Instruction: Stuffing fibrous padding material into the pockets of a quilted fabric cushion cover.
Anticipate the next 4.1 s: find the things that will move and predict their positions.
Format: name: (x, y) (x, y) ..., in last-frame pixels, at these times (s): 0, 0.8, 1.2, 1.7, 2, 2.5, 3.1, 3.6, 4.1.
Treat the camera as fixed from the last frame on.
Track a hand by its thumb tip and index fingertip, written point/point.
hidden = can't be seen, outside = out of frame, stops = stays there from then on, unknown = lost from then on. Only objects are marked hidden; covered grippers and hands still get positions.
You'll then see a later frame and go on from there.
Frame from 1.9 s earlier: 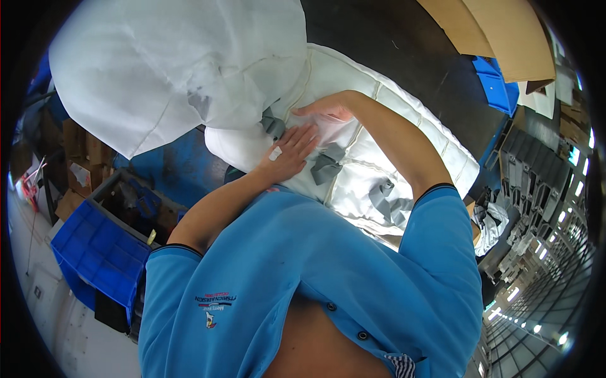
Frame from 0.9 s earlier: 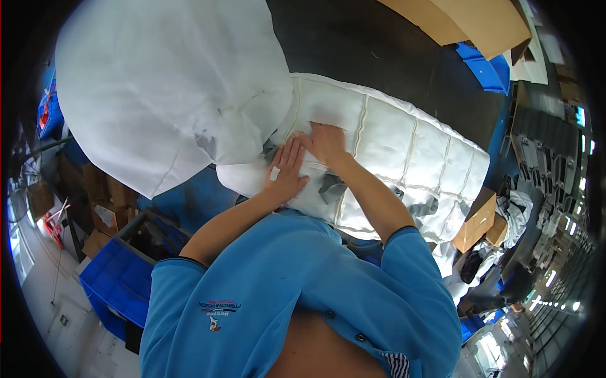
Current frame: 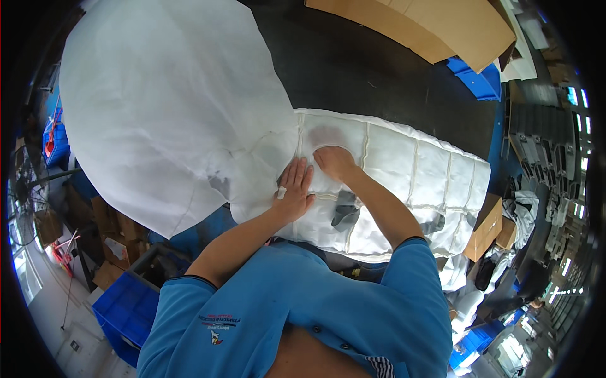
small white adhesive bandage: (281, 193) (279, 192) (278, 191) (287, 163) (292, 147) (301, 148) (316, 178) (272, 201) (196, 244)
left hand: (312, 196)/(310, 166) (310, 198)/(308, 168) (314, 193)/(308, 162) (326, 155)/(316, 124) (334, 158)/(328, 126) (341, 170)/(340, 135) (342, 222)/(336, 207) (110, 321)/(164, 333) (96, 325)/(149, 339)
right hand: (316, 160)/(313, 147) (293, 154)/(310, 166) (308, 146)/(336, 134) (310, 165)/(316, 162) (313, 160)/(318, 144) (319, 151)/(322, 146) (323, 181)/(332, 164) (270, 250)/(260, 232) (215, 255)/(206, 248)

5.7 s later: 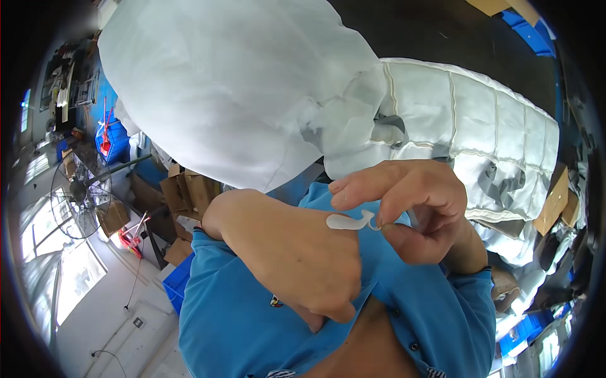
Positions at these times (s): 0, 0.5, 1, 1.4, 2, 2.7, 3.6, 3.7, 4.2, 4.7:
small white adhesive bandage: (348, 221) (345, 224) (367, 150) (355, 209) (420, 154) (392, 151) (455, 133) (469, 149) (493, 247) (458, 275)
left hand: (317, 318)/(316, 291) (314, 324)/(321, 292) (311, 324)/(318, 295) (324, 317)/(325, 290) (350, 217)/(347, 222) (396, 205)/(389, 207) (396, 220)/(394, 222) (403, 224)/(402, 227) (435, 246)/(438, 240) (434, 207)/(435, 198)
right hand: (382, 221)/(382, 221) (380, 229)/(379, 233) (378, 168)/(380, 158) (371, 217)/(369, 218) (430, 166)/(434, 160) (377, 139)/(378, 131) (484, 148)/(469, 142) (492, 165)/(480, 160) (496, 255)/(496, 250) (457, 274)/(457, 272)

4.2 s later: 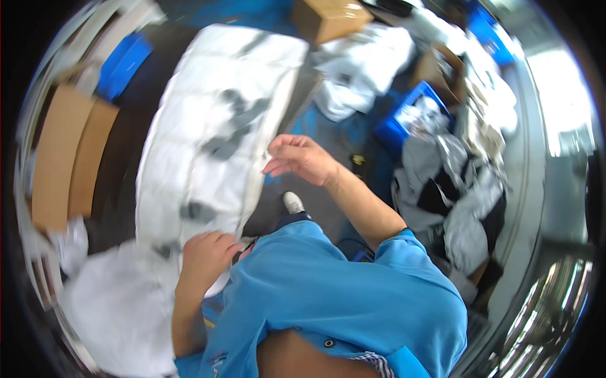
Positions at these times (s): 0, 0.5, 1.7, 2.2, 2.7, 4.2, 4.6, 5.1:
white quilted cushion cover with grey straps: (208, 146) (208, 146) (208, 146) (217, 164) stops
small white adhesive bandage: (267, 156) (385, 150) hidden hidden hidden hidden hidden hidden
left hand: (237, 248)/(232, 244) (236, 221)/(231, 216) (208, 231)/(182, 231) (217, 238)/(195, 234) (179, 217)/(164, 217) (177, 203)/(159, 197) (186, 210)/(163, 209) (191, 217)/(166, 219)
right hand: (282, 146)/(277, 146) (383, 151)/(382, 151) (188, 212)/(180, 200) (185, 212)/(185, 204) (196, 220)/(193, 218) (183, 212)/(174, 193) (183, 211)/(174, 197) (186, 218)/(175, 206)

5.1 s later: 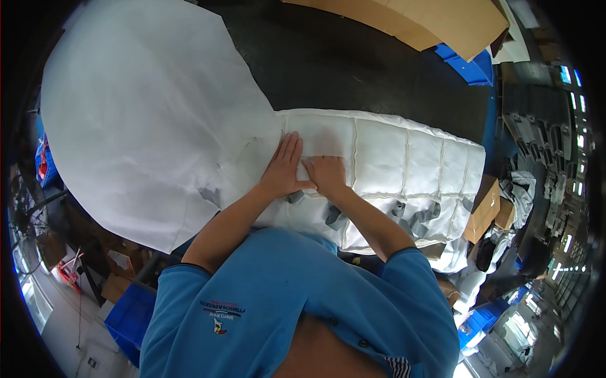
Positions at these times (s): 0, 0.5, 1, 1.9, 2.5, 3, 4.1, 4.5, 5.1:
left hand: (313, 180)/(298, 139) (307, 182)/(292, 152) (307, 188)/(287, 161) (315, 175)/(309, 145) unknown
right hand: (304, 164)/(312, 142) (314, 170)/(316, 154) (298, 156)/(309, 164) (331, 193)/(343, 167) (311, 166)/(316, 167) (314, 165)/(325, 163) (335, 188)/(341, 168) (323, 212)/(336, 188) (357, 214)/(359, 212)

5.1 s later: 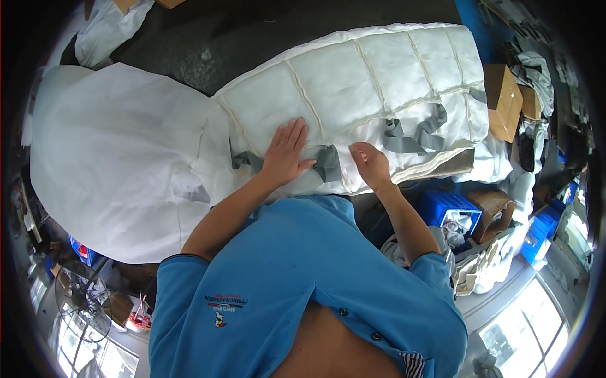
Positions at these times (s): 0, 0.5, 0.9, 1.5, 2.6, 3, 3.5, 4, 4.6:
white quilted cushion cover with grey straps: (336, 121) (339, 119) (342, 100) (321, 110) (339, 97) stops
large white sack of padding: (125, 163) (125, 163) (125, 163) (118, 195) (98, 207) (107, 170) (110, 150) (109, 161) (122, 175)
left hand: (311, 161)/(305, 127) (286, 164)/(267, 136) (304, 126)/(290, 98) (227, 186)/(215, 177) (140, 212)/(114, 205) (118, 228)/(112, 229) (114, 217)/(124, 203) (164, 193)/(134, 176) (189, 182)/(185, 163)
right hand: (353, 153)/(355, 150) (394, 152)/(419, 149) (412, 136)/(431, 128) (277, 130)/(275, 104) (189, 195)/(178, 188) (172, 198)/(160, 189) (170, 197)/(163, 189) (230, 152)/(226, 143) (223, 170)/(218, 164)

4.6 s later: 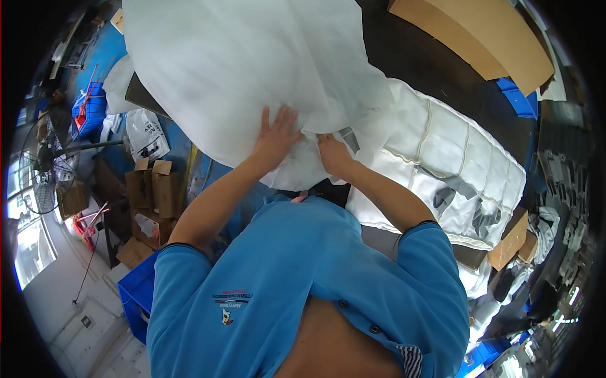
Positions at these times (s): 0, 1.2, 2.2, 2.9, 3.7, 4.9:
large white sack of padding: (256, 76) (262, 52) (253, 65) (277, 41) (290, 29) (290, 29)
left hand: (287, 142)/(301, 124) (305, 173)/(307, 155) (285, 136)/(285, 126) (345, 135)/(347, 121) (382, 117)/(386, 111) (393, 120)/(393, 96)
right hand: (322, 158)/(320, 148) (418, 152)/(429, 147) (415, 143)/(422, 136) (436, 155)/(441, 147) (375, 154)/(392, 136) (387, 141)/(388, 132)

